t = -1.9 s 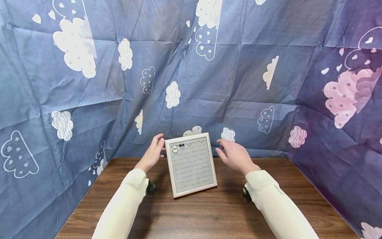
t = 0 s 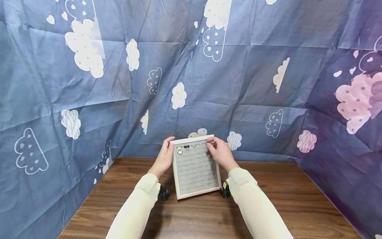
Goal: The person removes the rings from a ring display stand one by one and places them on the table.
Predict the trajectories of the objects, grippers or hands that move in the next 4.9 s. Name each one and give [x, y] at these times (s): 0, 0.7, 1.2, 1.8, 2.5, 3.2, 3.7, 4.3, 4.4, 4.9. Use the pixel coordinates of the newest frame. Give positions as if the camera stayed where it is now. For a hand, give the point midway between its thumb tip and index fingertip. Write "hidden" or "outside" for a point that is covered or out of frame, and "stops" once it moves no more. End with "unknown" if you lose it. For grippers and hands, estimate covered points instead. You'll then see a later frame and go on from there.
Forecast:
small thin metal ring: [207, 143] [207, 144] [207, 144] [207, 144] [214, 144] [232, 161] [238, 174] [240, 181] [240, 182] [241, 184]
right hand: [213, 143] [212, 144] [213, 144] [214, 145] [220, 145] [238, 161] [246, 173] [248, 179] [249, 181] [249, 185]

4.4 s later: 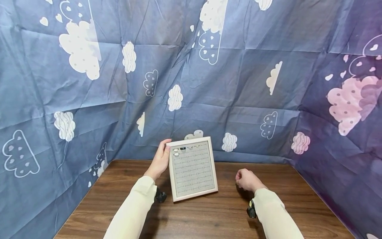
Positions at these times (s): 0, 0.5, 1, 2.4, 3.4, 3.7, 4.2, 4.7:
right hand: [245, 182] [245, 186] [245, 185] [211, 151] [203, 146] stops

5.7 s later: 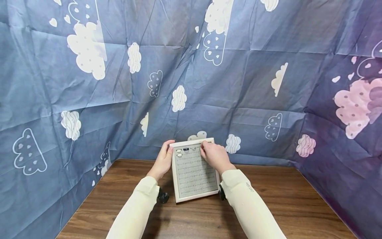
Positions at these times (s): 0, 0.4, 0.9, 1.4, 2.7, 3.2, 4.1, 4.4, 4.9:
thin gold ring: [201, 147] [201, 147] [205, 148] [217, 152] [250, 186] [250, 187] [250, 188] [249, 189] hidden
right hand: [208, 149] [209, 149] [213, 150] [225, 155] [257, 186] [257, 190] [258, 191] [255, 186] [237, 168]

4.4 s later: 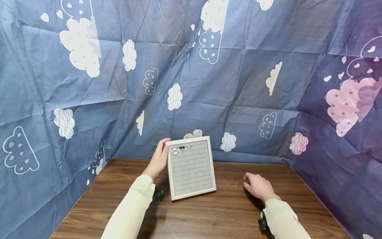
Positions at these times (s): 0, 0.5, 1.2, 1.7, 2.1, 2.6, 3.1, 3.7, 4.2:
right hand: [250, 183] [232, 166] [201, 152] [195, 148] stops

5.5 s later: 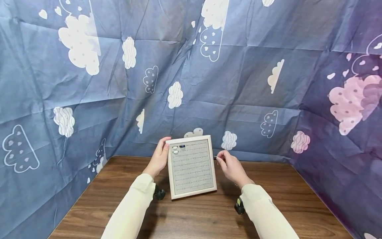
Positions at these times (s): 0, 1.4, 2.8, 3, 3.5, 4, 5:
silver ring: [215, 157] [237, 182] [240, 192] stops
right hand: [224, 158] [243, 181] [238, 181] [227, 172] [204, 157] [192, 148] [188, 148]

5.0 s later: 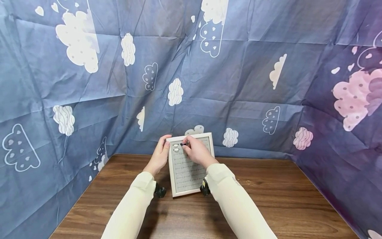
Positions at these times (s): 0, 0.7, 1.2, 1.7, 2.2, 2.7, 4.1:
wide dark ring: [182, 144] [184, 144] [186, 145] [200, 147] [215, 157] [226, 160] [249, 185]
right hand: [189, 146] [191, 146] [193, 148] [206, 150] [222, 159] [233, 164] [257, 188]

